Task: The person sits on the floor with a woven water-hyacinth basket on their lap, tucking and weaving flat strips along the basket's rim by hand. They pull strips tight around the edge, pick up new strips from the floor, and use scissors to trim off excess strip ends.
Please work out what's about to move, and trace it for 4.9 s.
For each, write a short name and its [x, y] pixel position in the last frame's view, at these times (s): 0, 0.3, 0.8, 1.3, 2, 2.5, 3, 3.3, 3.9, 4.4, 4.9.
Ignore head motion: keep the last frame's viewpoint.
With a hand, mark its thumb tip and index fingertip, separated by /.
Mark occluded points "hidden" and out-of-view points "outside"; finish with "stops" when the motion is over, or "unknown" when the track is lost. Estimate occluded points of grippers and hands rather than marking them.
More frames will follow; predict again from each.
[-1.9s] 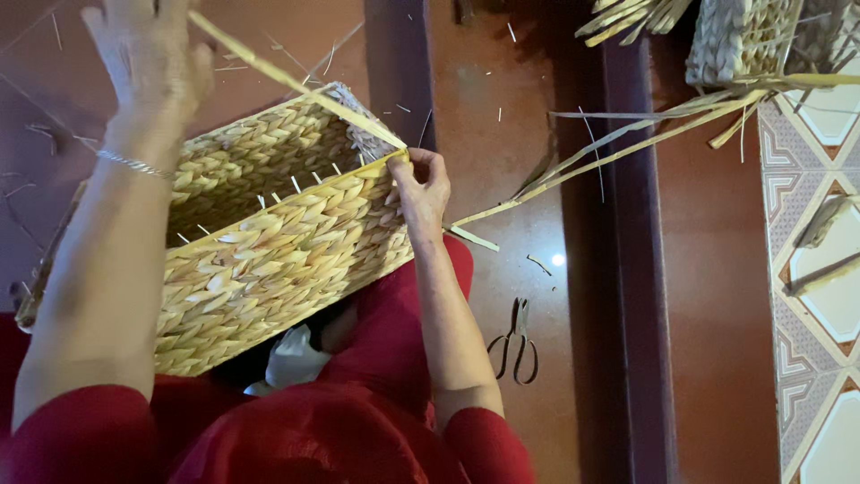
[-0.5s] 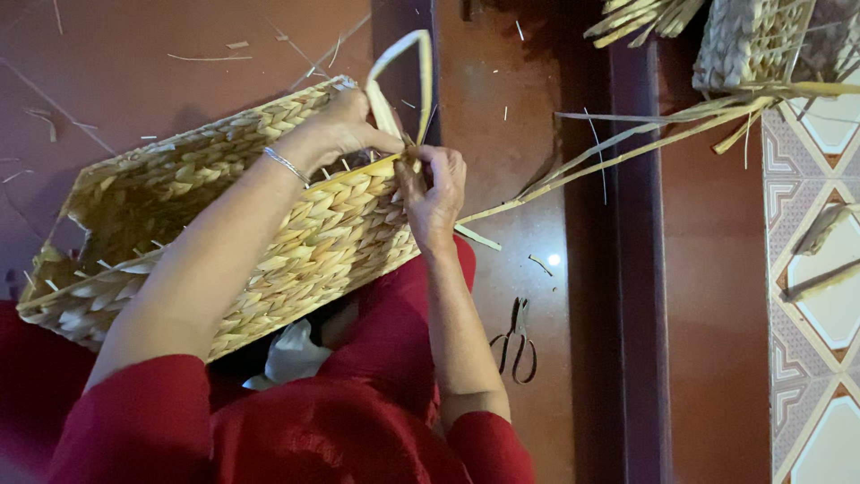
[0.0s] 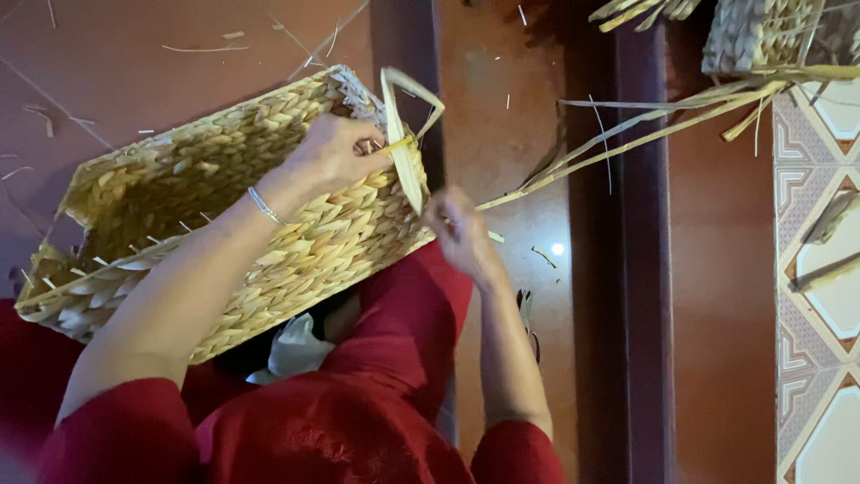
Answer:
rectangular woven water-hyacinth basket: [235, 215] [234, 218] [234, 219] [235, 214] [235, 213] [244, 221] [247, 226] [249, 224] [253, 220] [248, 221] [236, 217]
flat pale water-hyacinth weaving strip: [394, 94] [404, 223] [401, 240] [394, 249] [404, 179] [337, 65] [327, 60] [351, 70] [390, 87] [391, 86] [390, 103]
left hand: [392, 161]/[385, 142] [388, 157]/[385, 145] [394, 156]/[387, 145] [392, 154]/[382, 150] [395, 116]/[399, 109] [336, 23]/outside [297, 9]/[294, 16] [336, 37]/[361, 55] [402, 150]/[394, 118] [403, 142]/[403, 126] [394, 160]/[390, 139]
right hand: [431, 218]/[433, 216] [424, 319]/[419, 310] [409, 250]/[416, 241] [388, 220]/[388, 239] [428, 187]/[423, 173] [401, 185]/[398, 152] [404, 190]/[397, 153] [406, 190]/[399, 154] [405, 187]/[400, 153] [406, 179]/[405, 158] [416, 174]/[420, 181]

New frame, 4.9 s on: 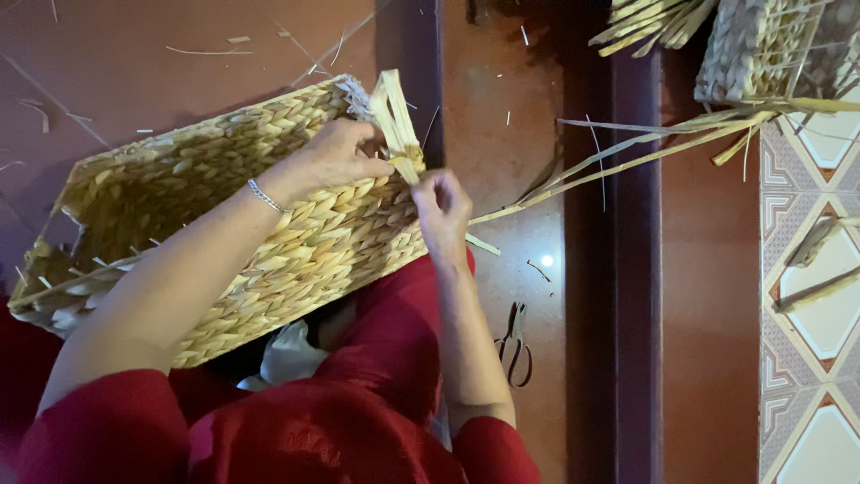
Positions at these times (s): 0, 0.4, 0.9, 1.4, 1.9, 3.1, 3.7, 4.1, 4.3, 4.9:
flat pale water-hyacinth weaving strip: [394, 114] [400, 224] [387, 235] [385, 252] [370, 258] [334, 95] [368, 119] stops
left hand: [396, 171]/[392, 150] [395, 167]/[388, 165] [401, 163]/[393, 158] [401, 160]/[389, 163] [400, 175]/[412, 133] [295, 51]/[288, 52] [383, 155]/[392, 137] [381, 151]/[389, 128] [385, 161]/[388, 137] [389, 156]/[395, 136]
right hand: [416, 185]/[420, 192] [396, 325]/[395, 322] [390, 275]/[396, 267] [381, 219]/[370, 231] [387, 237]/[379, 250] [403, 197]/[394, 166] [402, 201]/[393, 170] stops

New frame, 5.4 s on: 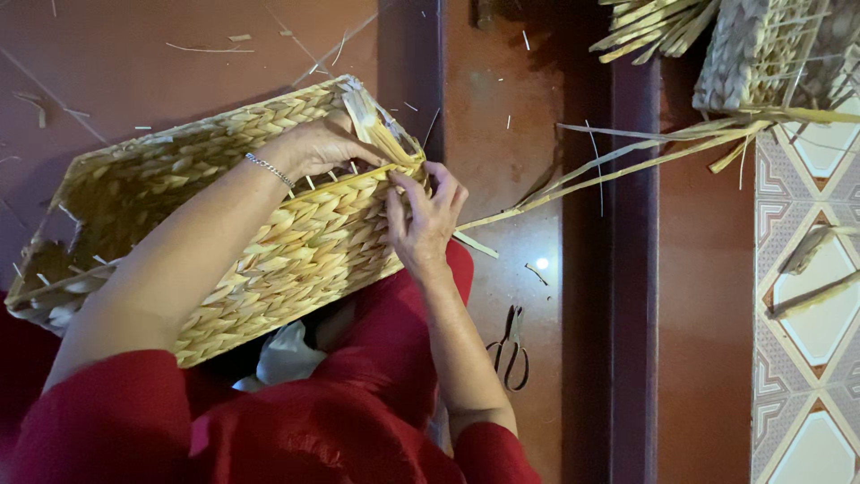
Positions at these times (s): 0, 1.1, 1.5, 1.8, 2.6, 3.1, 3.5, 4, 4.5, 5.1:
flat pale water-hyacinth weaving strip: [368, 121] [418, 206] [409, 240] [406, 238] [369, 260] [341, 156] [335, 111] [338, 86] [354, 93] [370, 112]
left hand: [399, 163]/[409, 147] [395, 177]/[395, 160] [389, 176]/[383, 162] [389, 170]/[378, 160] [396, 168]/[386, 160] [391, 153]/[382, 157] [369, 114]/[362, 114] [338, 103]/[341, 51] [346, 80]/[359, 110] [382, 169]/[396, 143]
right hand: [395, 193]/[398, 174] [464, 263]/[466, 265] [431, 317]/[441, 305] [404, 222]/[398, 224] [369, 239]/[369, 258] [402, 199]/[405, 192] [391, 187]/[423, 150] [382, 206]/[383, 173] stops

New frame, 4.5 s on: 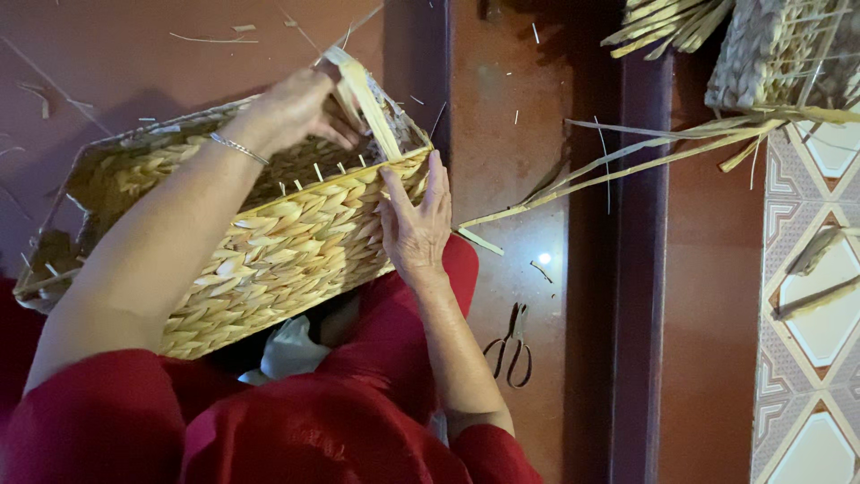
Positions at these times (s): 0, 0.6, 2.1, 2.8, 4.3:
flat pale water-hyacinth weaving strip: [360, 87] [376, 106] [383, 231] [373, 245] [332, 81]
left hand: [352, 74]/[366, 104] [388, 165]/[403, 139] [382, 171]/[385, 154] [376, 175]/[374, 166] [354, 90]/[315, 18]
right hand: [393, 204]/[387, 169] [394, 205]/[386, 174] [382, 313]/[387, 308] [372, 214]/[374, 235] [390, 203]/[389, 172]

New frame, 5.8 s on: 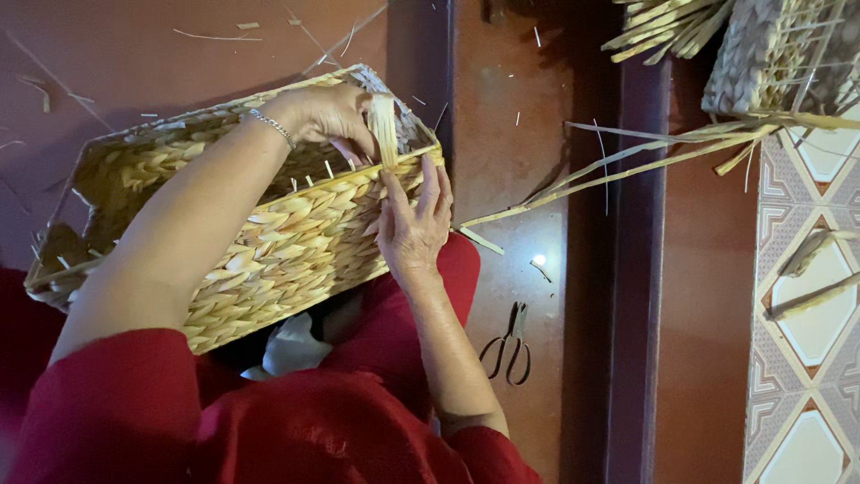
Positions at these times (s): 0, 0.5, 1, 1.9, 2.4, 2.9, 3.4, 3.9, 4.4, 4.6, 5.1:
flat pale water-hyacinth weaving strip: [383, 124] [381, 123] [389, 149] [374, 239] [365, 242] [353, 230] [336, 91] [347, 111] [364, 120] [363, 122] [378, 128]
left hand: [386, 163]/[399, 144] [391, 160]/[397, 136] [384, 167]/[401, 141] [397, 175]/[382, 149] [393, 171]/[380, 159] [370, 189]/[390, 156] [374, 128]/[362, 102] [344, 125]/[356, 89] [358, 118]/[366, 116] [371, 149]/[379, 129] [378, 169]/[394, 140]
right hand: [392, 206]/[386, 172] [385, 194]/[395, 175] [383, 208]/[390, 207] [371, 211]/[368, 225] [363, 228]/[363, 244] [351, 225]/[358, 236] [416, 168]/[461, 134] [380, 198]/[376, 170] [376, 200]/[379, 174] [376, 200]/[379, 172] [376, 183]/[391, 171]

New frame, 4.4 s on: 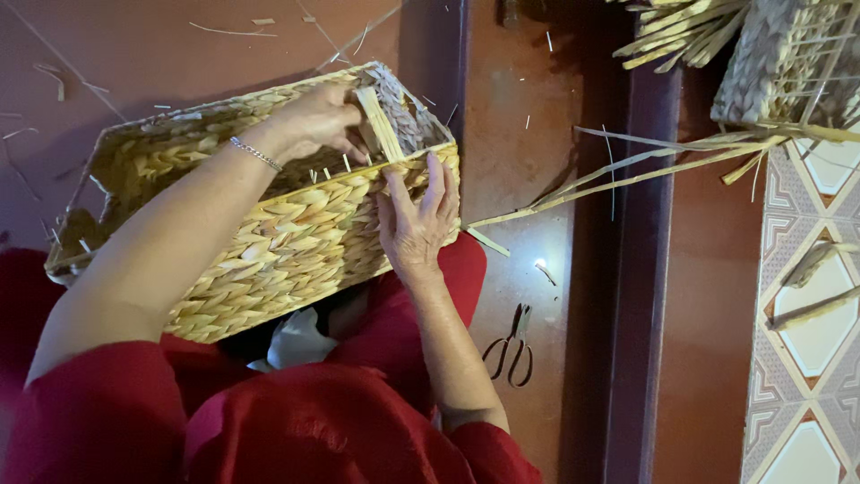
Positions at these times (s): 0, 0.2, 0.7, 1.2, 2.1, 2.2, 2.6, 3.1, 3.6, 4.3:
rectangular woven water-hyacinth basket: [261, 208] [263, 209] [263, 207] [263, 209] [261, 200] [261, 199] [310, 193] stops
flat pale water-hyacinth weaving strip: [376, 118] [375, 120] [390, 126] [391, 150] [381, 214] [373, 213] [432, 215] [415, 200] [410, 207] [369, 126]
left hand: [370, 116]/[378, 114] [382, 147]/[390, 127] [389, 167]/[405, 138] [394, 159]/[404, 141] [355, 175]/[351, 172] [358, 168]/[353, 167] [405, 173]/[397, 164] [419, 165]/[415, 148] [420, 168]/[406, 163] [419, 151]/[421, 148]
right hand: [385, 197]/[390, 171] [385, 197]/[390, 170] [386, 180]/[401, 169] [382, 194]/[392, 195] [437, 235]/[459, 215] [445, 220]/[461, 201] [486, 174]/[491, 164] [413, 206]/[410, 231] [405, 221]/[405, 242] [437, 173]/[438, 162]

